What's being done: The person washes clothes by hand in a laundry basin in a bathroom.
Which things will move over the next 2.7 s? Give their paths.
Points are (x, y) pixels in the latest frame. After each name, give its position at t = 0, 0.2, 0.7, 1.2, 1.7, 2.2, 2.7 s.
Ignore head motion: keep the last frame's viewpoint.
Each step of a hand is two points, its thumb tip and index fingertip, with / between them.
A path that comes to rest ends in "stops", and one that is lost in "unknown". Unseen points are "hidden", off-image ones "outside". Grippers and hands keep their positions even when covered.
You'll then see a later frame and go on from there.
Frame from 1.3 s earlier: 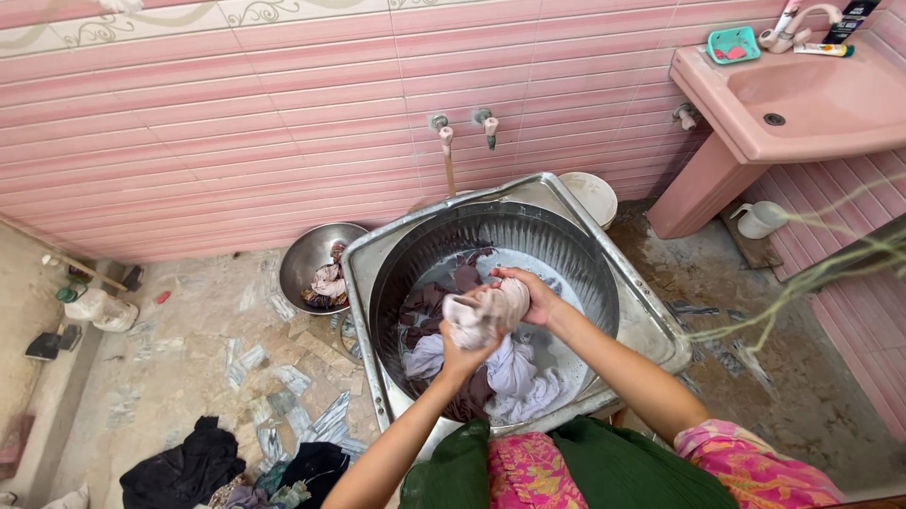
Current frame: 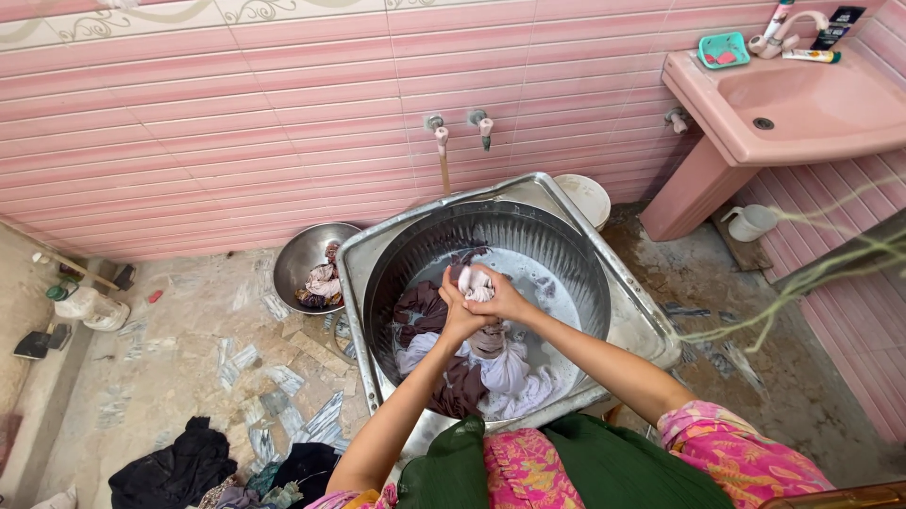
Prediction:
pale pink wet garment: (481, 300) (487, 304) (470, 277) (456, 263) (452, 255) (468, 258) (477, 300)
left hand: (497, 312)/(447, 267) (484, 311)/(447, 270) (437, 283)/(449, 282) (430, 244)/(413, 248) (421, 237)/(405, 250) (473, 252)/(460, 229) (505, 351)/(517, 339)
right hand: (467, 305)/(464, 273) (472, 294)/(471, 278) (480, 246)/(484, 235) (493, 235)/(480, 247) (501, 241)/(493, 239) (472, 242)/(456, 254) (440, 275)/(438, 275)

